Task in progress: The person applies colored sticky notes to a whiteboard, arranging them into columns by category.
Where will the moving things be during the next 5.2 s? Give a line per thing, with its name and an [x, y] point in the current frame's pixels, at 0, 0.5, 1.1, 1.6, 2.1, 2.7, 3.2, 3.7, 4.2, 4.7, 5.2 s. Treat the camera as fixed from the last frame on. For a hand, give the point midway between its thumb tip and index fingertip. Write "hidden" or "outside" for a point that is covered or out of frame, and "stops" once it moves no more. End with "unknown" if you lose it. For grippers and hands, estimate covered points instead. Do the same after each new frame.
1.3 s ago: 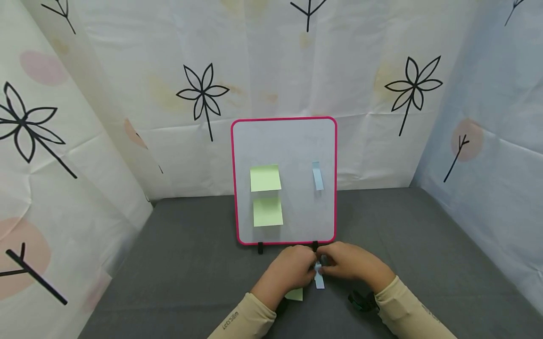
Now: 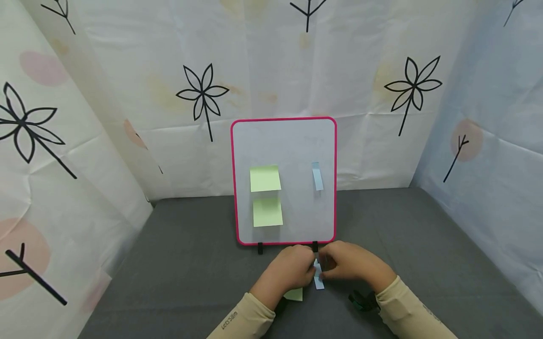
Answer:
narrow light blue sticky note: [318, 268] [319, 268] [320, 267] [321, 265] [318, 260] [321, 260] [324, 256] stops
narrow light blue sticky note pad: [318, 277] [320, 277] [321, 275] [323, 275] [322, 275] [323, 276] [328, 283] stops
left hand: [308, 272] [308, 270] [310, 269] [309, 268] [309, 268] [309, 269] [319, 281] stops
right hand: [322, 276] [325, 276] [326, 275] [323, 268] [322, 268] [324, 264] [326, 261] stops

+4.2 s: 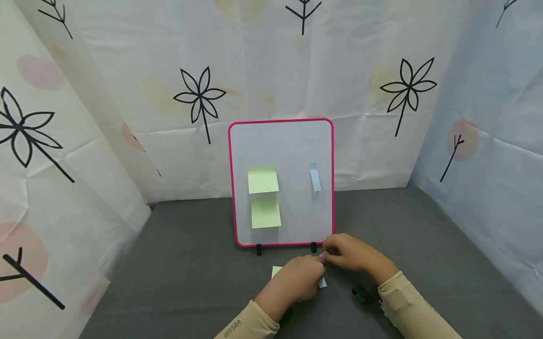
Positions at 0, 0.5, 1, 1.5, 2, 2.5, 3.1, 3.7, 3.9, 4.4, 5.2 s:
narrow light blue sticky note: [322, 257] [322, 256] [322, 254] [321, 253] [320, 251] [319, 248] [319, 233] [323, 215] [325, 215] [325, 212] [312, 201]
left hand: [315, 285] [314, 283] [315, 283] [316, 283] [317, 283] [317, 283] [315, 285] [318, 287] [320, 284] [312, 264] [303, 233]
right hand: [324, 260] [324, 259] [324, 258] [325, 256] [325, 253] [324, 246] [325, 236] [332, 223] [333, 221] [331, 217] [317, 205]

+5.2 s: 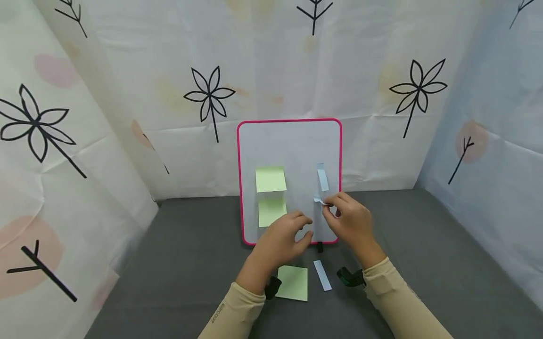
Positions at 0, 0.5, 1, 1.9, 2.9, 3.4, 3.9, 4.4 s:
left hand: [311, 232] [312, 220] [311, 216] [308, 228] stops
right hand: [325, 205] [323, 211] [321, 216] [324, 211] [321, 207] stops

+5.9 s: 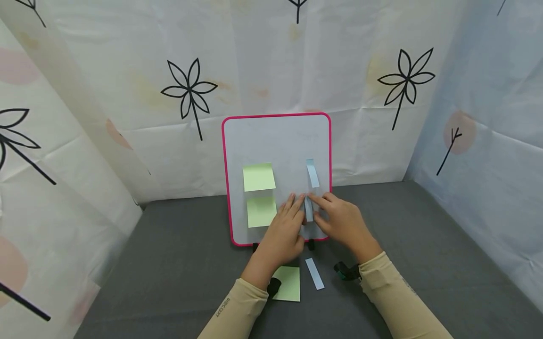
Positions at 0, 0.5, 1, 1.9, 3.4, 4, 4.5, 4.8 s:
left hand: [299, 230] [302, 230] [302, 229] [293, 223] [227, 225] [220, 231] stops
right hand: [311, 205] [313, 206] [312, 205] [322, 204] [335, 206] [336, 217] stops

